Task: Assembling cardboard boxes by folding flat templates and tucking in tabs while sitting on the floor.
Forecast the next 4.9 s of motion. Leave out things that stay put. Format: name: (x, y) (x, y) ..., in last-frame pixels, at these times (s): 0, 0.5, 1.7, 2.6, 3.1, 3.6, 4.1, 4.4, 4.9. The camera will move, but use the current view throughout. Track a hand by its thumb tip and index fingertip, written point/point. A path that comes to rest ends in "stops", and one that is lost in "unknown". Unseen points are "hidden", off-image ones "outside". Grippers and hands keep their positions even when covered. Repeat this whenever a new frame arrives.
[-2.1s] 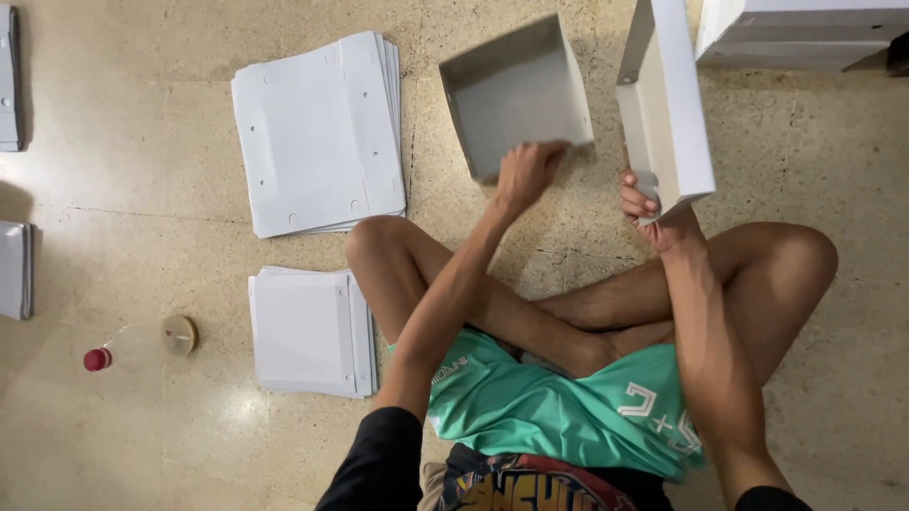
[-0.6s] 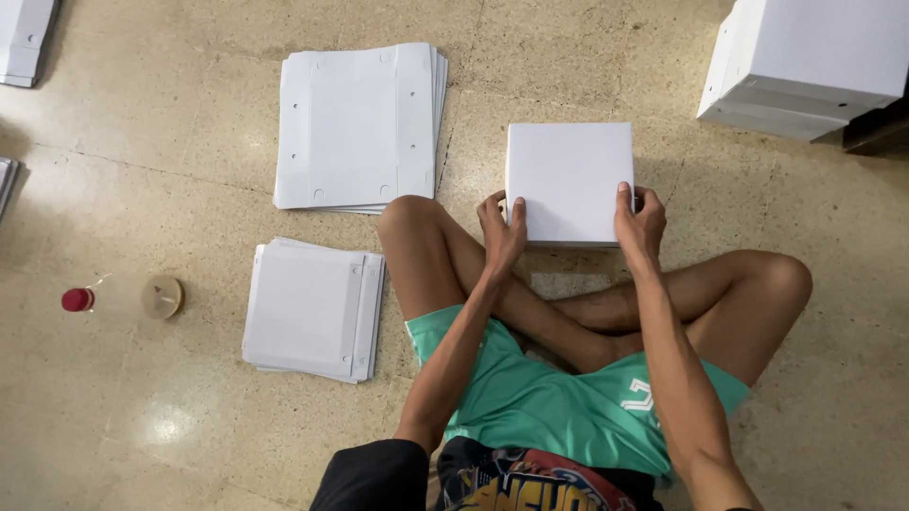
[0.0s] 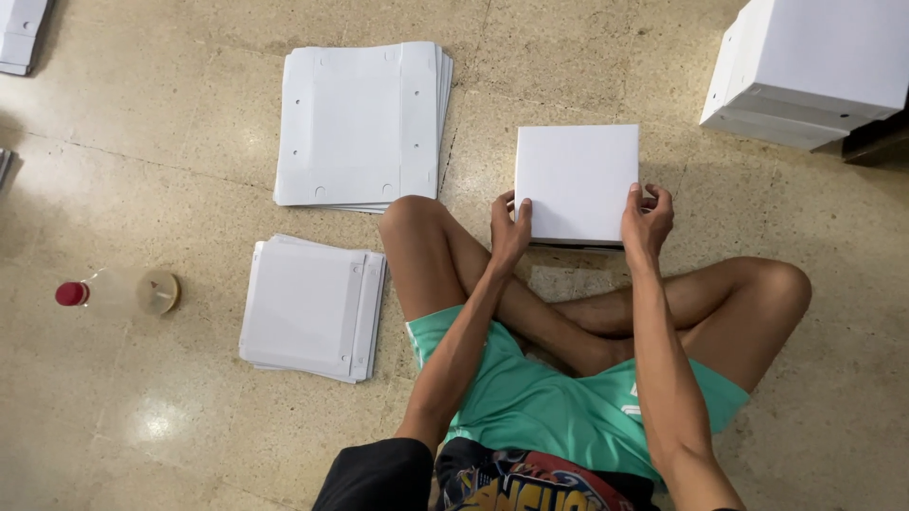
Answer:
white cardboard box lid: (577, 183) (583, 184) (600, 177) (585, 192) (587, 199) (583, 200) (590, 192) (597, 179) (592, 186)
left hand: (529, 201)/(516, 193) (528, 211)/(518, 211) (526, 199)/(522, 209) (539, 205)/(494, 190) (532, 204)/(520, 184) (531, 197)/(519, 187) (539, 204)/(519, 175) (549, 173)/(537, 141) (529, 178)/(504, 157)
right hand: (636, 187)/(648, 189) (641, 222)/(634, 235) (637, 227)/(637, 226) (610, 254)/(606, 266) (647, 239)/(641, 273) (641, 236)/(645, 278) (640, 233)/(667, 211) (640, 186)/(662, 168) (647, 193)/(652, 187)

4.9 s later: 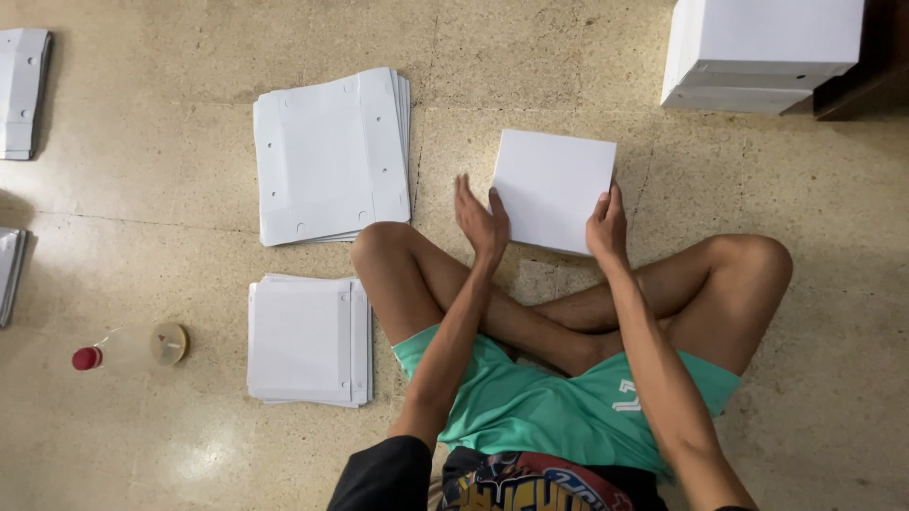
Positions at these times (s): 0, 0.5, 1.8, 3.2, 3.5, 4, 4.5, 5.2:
white cardboard box lid: (552, 190) (557, 195) (557, 187) (743, 62) (769, 12) outside outside outside
left hand: (492, 191)/(465, 174) (511, 202)/(481, 190) (516, 213)/(501, 222) (539, 275)/(506, 215) (545, 273)/(503, 210) (548, 271)/(505, 210) (554, 266)/(510, 203) (555, 262)/(511, 200)
right hand: (603, 191)/(612, 183) (566, 252)/(613, 248) (606, 222)/(608, 216) (824, 126)/(800, 132) (844, 61)/(820, 79) (849, 23)/(824, 46) (848, 31)/(825, 55) (862, 30)/(833, 55)

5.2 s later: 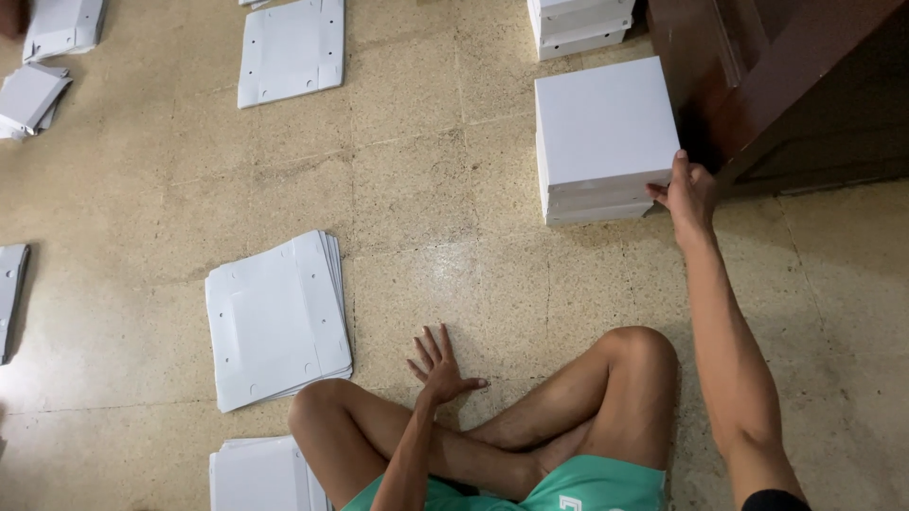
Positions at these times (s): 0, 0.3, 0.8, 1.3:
left hand: (491, 382)/(440, 324) (488, 382)/(438, 323) (490, 382)/(443, 323) (340, 443)/(281, 437)
right hand: (685, 152)/(676, 169) (691, 154)/(681, 171) (547, 309)/(559, 297) (513, 388)/(520, 370)

